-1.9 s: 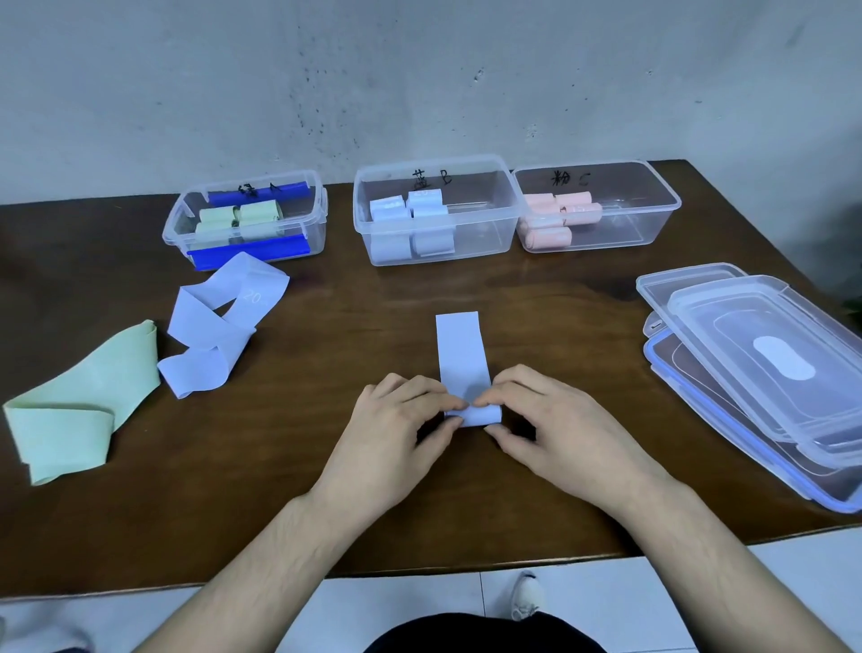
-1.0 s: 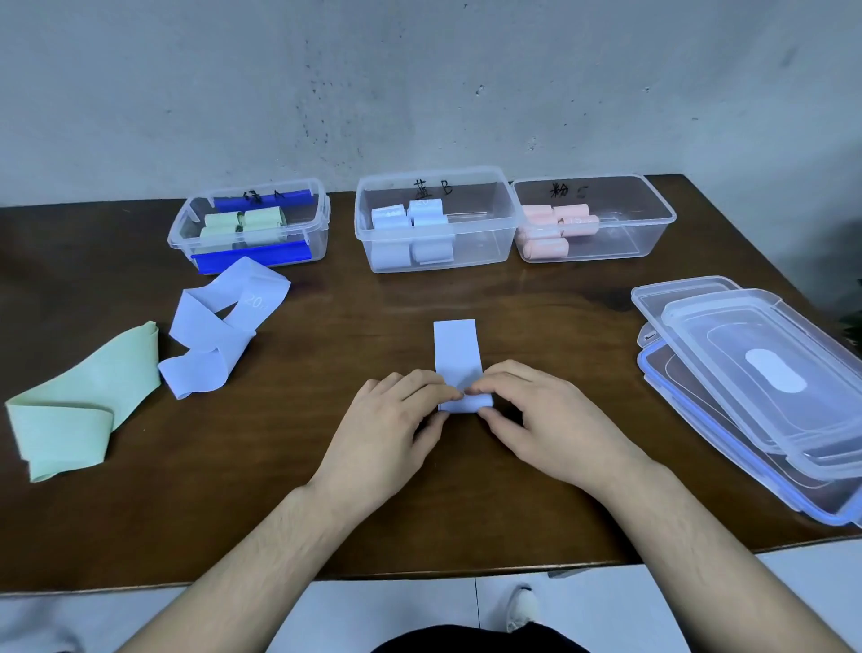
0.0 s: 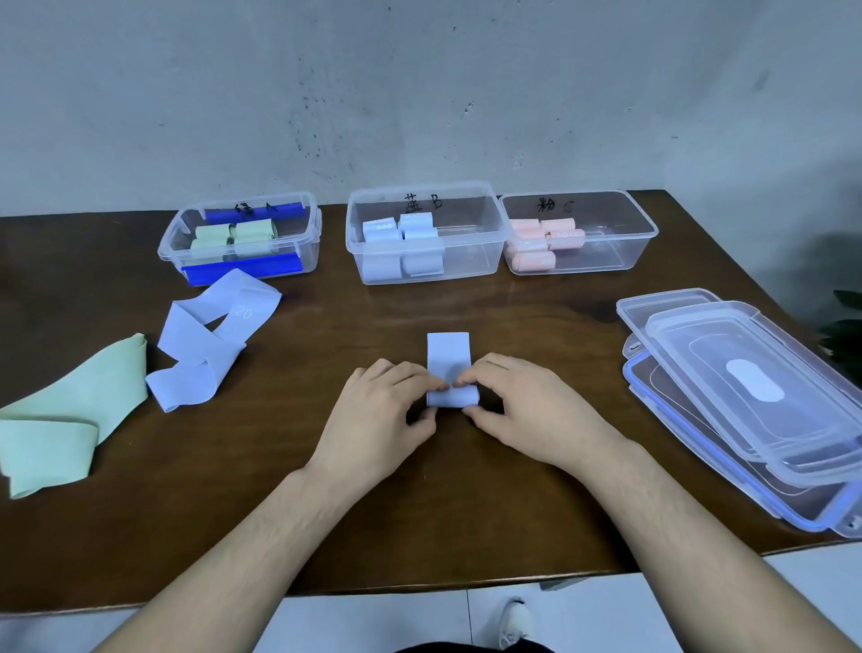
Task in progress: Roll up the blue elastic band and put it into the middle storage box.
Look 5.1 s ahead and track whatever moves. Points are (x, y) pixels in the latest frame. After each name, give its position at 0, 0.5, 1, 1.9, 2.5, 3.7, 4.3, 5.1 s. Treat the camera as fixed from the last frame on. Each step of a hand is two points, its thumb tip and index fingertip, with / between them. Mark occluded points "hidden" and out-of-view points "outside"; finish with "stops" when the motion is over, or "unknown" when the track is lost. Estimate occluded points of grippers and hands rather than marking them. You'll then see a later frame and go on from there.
blue elastic band: (451, 374) (457, 425) (455, 422) (455, 411) (456, 402) (463, 436) (467, 416) (501, 338)
left hand: (430, 412)/(442, 387) (436, 465)/(445, 442) (442, 458)/(448, 430) (438, 434)/(445, 415) (439, 421)/(446, 401) (446, 441)/(456, 417) (445, 422)/(456, 397) (483, 341)/(486, 334)
right hand: (467, 405)/(451, 383) (471, 463)/(455, 437) (472, 454)/(459, 433) (468, 440)/(450, 403) (467, 423)/(452, 394) (473, 461)/(459, 424) (470, 446)/(460, 393) (479, 370)/(485, 328)

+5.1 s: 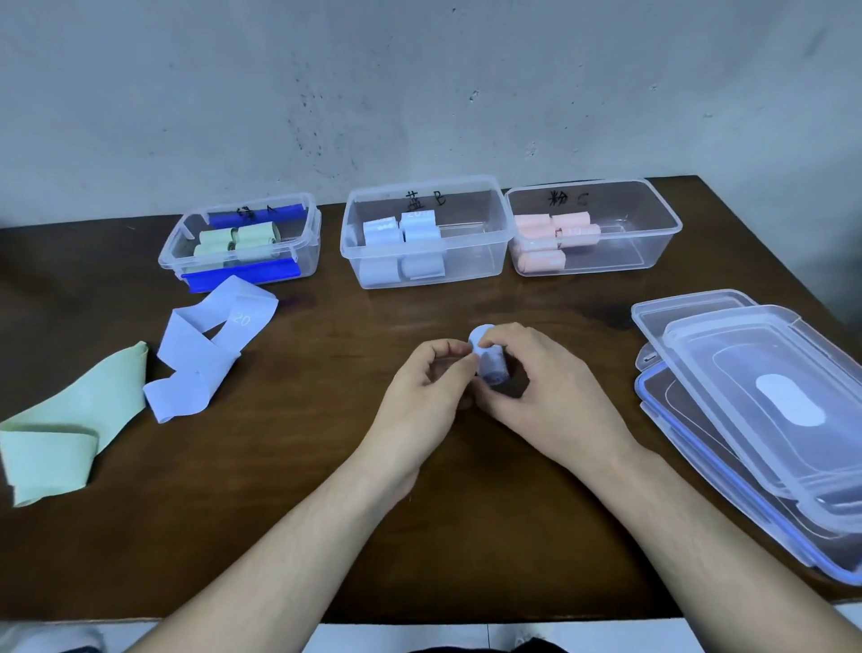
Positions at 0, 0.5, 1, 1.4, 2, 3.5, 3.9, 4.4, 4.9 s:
blue elastic band: (489, 355) (495, 317) (467, 248) (434, 181) (451, 212) hidden (452, 220) stops
blue elastic band: (209, 346) (209, 346) (209, 346) (209, 346) (209, 346) (209, 346) (209, 346) (235, 321) (300, 356)
left hand: (472, 356)/(477, 347) (491, 328)/(499, 306) (457, 260)/(454, 247) (421, 173)/(420, 182) (413, 232)/(419, 219) (373, 261)/(369, 263) (294, 361)/(291, 326) (209, 369)/(224, 356) (231, 357)/(233, 343)
right hand: (467, 387)/(476, 342) (508, 333)/(486, 302) (487, 261)/(465, 243) (453, 195)/(440, 181) (459, 215)/(455, 205) (376, 225)/(390, 241) (357, 312)/(393, 320) (309, 372)/(348, 386) (259, 401)/(263, 362)

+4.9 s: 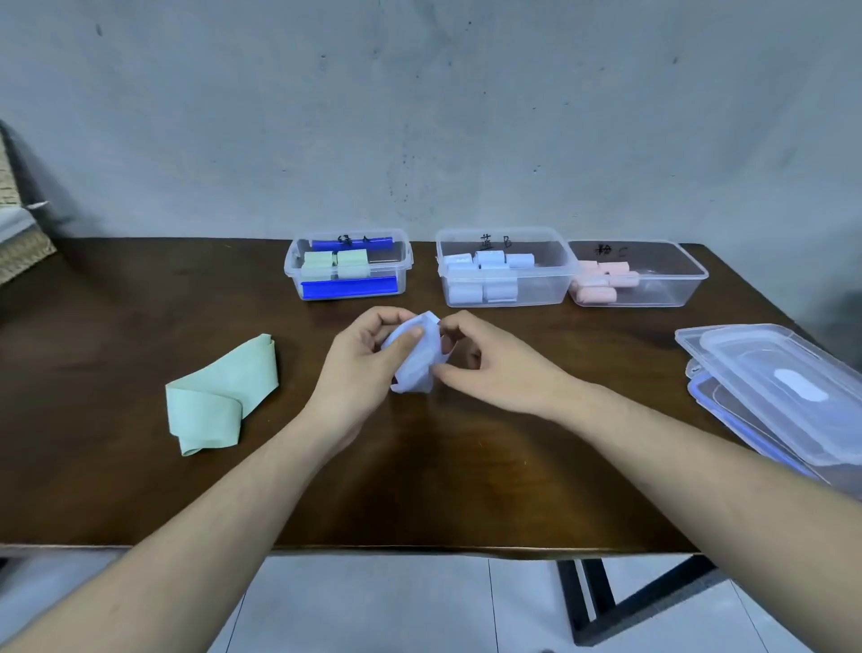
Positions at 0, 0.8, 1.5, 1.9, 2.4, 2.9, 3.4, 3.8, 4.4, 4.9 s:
blue elastic band: (416, 351) (483, 342) (503, 336) (516, 364) (501, 372) (506, 394) (514, 384) (518, 391) (518, 391) (515, 383)
left hand: (416, 329)/(418, 319) (503, 306)/(494, 284) (547, 223)/(536, 234) (522, 275)/(537, 279) (495, 287)/(500, 295) (489, 312)/(478, 302) (553, 459)/(547, 439) (534, 486)/(548, 474) (546, 483)/(544, 465) (534, 461)/(544, 458)
right hand: (430, 366)/(430, 339) (517, 324)/(513, 320) (514, 312)/(501, 299) (514, 307)/(510, 317) (532, 358)/(546, 349) (531, 407)/(523, 392) (569, 468)/(551, 449) (565, 479)/(548, 460) (564, 483)/(556, 468) (559, 464)/(552, 465)

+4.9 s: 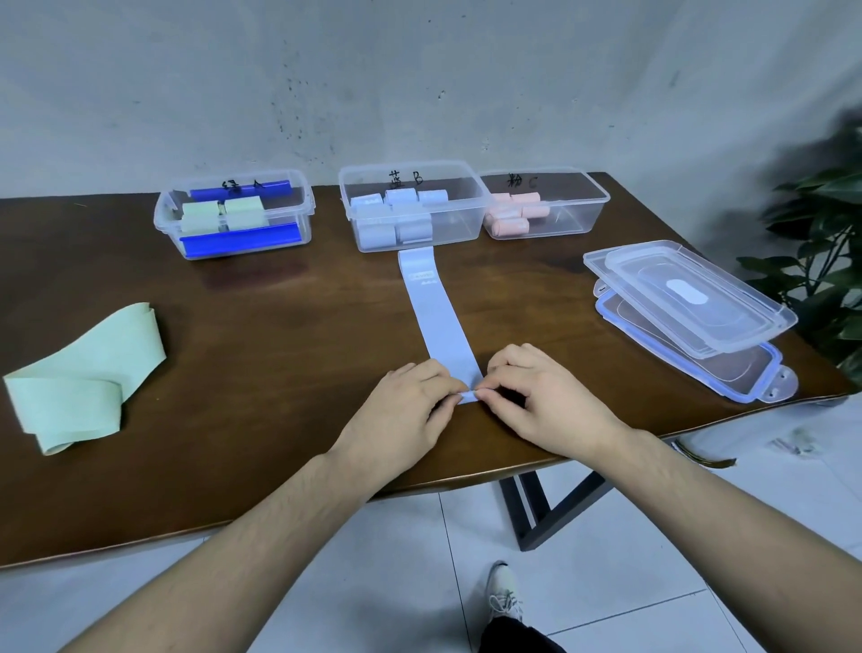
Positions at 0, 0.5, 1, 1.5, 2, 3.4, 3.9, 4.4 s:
left hand: (456, 394)/(466, 390) (460, 399)/(458, 394) (454, 386)/(454, 388) (448, 383)/(451, 372) (444, 374)/(446, 360) (453, 388)/(457, 376) (445, 377)/(449, 367) (445, 375)/(449, 360)
right hand: (480, 392)/(474, 395) (477, 388)/(471, 385) (479, 387)/(466, 374) (473, 375)/(462, 370) (472, 375)/(453, 356) (474, 389)/(460, 370) (470, 371)/(453, 361) (468, 366)/(453, 360)

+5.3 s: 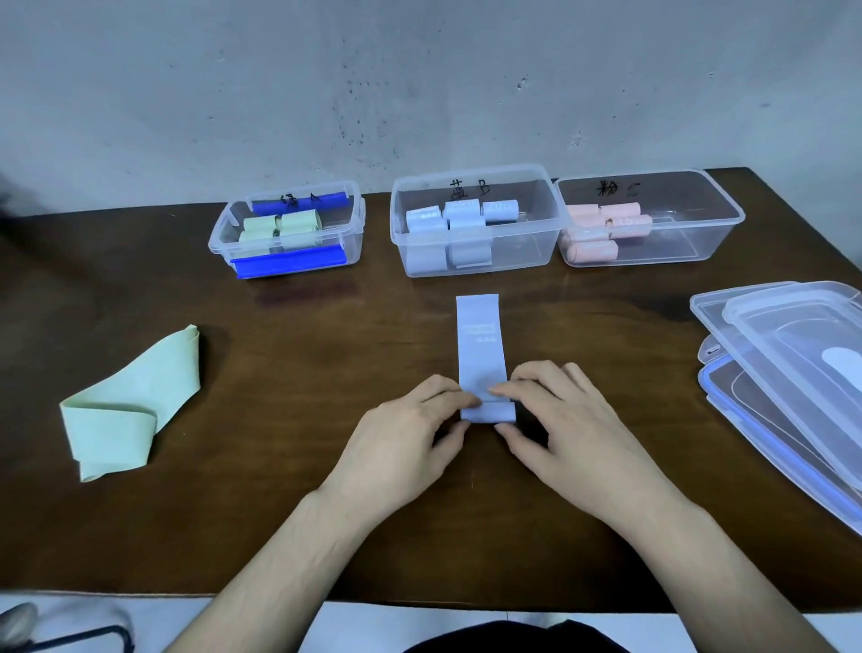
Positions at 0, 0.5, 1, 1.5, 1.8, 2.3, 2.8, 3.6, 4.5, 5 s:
blue elastic band: (482, 364) (482, 358) (483, 396) (483, 391) (483, 387) (483, 380) (483, 375) (482, 364) (489, 412) (490, 414)
left hand: (466, 424)/(477, 401) (465, 413)/(470, 392) (476, 458)/(482, 439) (476, 457)/(479, 426) (472, 448)/(477, 423) (472, 424)/(480, 402) (476, 422)/(480, 397) (466, 395)/(475, 375) (475, 447)/(483, 417) (481, 436)/(484, 404)
right hand: (503, 430)/(491, 393) (502, 415)/(490, 389) (509, 456)/(493, 430) (512, 445)/(492, 420) (508, 439)/(486, 405) (504, 417)/(484, 394) (502, 407)/(482, 382) (502, 387)/(484, 359) (507, 433)/(487, 406) (503, 432)/(487, 412)

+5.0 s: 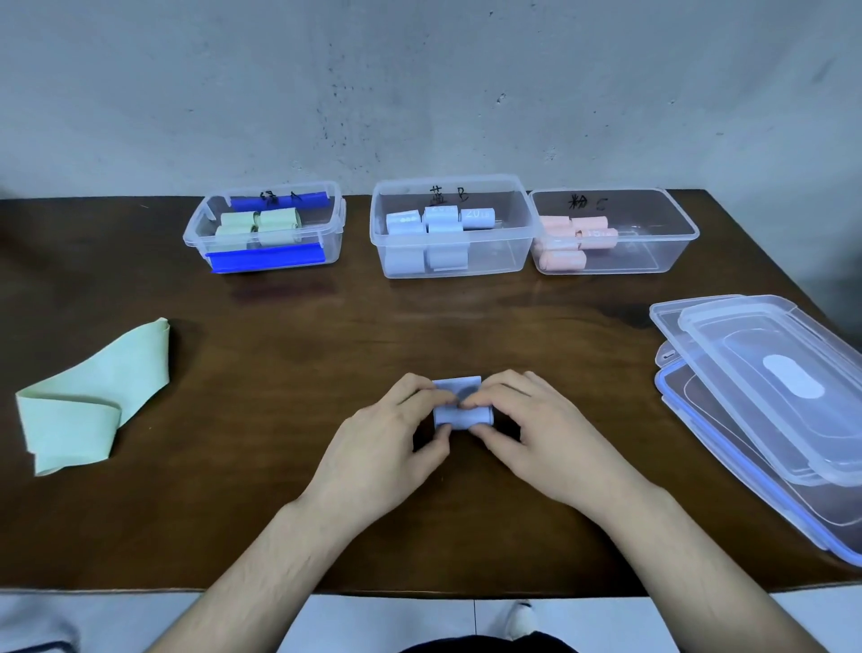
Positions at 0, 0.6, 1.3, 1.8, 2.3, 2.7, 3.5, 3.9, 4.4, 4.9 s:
blue elastic band: (462, 409) (462, 396) (460, 378) (462, 361) (492, 298) (499, 265) (482, 187) (490, 218) (480, 230) (471, 228)
left hand: (453, 430)/(456, 400) (445, 406)/(451, 378) (448, 400)/(454, 366) (438, 367)/(451, 340) (473, 312)/(479, 307) (504, 275)/(512, 276) (467, 177)/(464, 173) (447, 211)/(461, 205) (455, 226)/(469, 217) (451, 227)/(469, 221)
right hand: (474, 427)/(459, 408) (470, 406)/(456, 382) (470, 381)/(458, 362) (470, 370)/(456, 332) (484, 314)/(492, 281) (507, 296)/(491, 255) (490, 201)/(482, 185) (493, 225)/(490, 213) (483, 233)/(476, 221) (478, 227)/(477, 217)

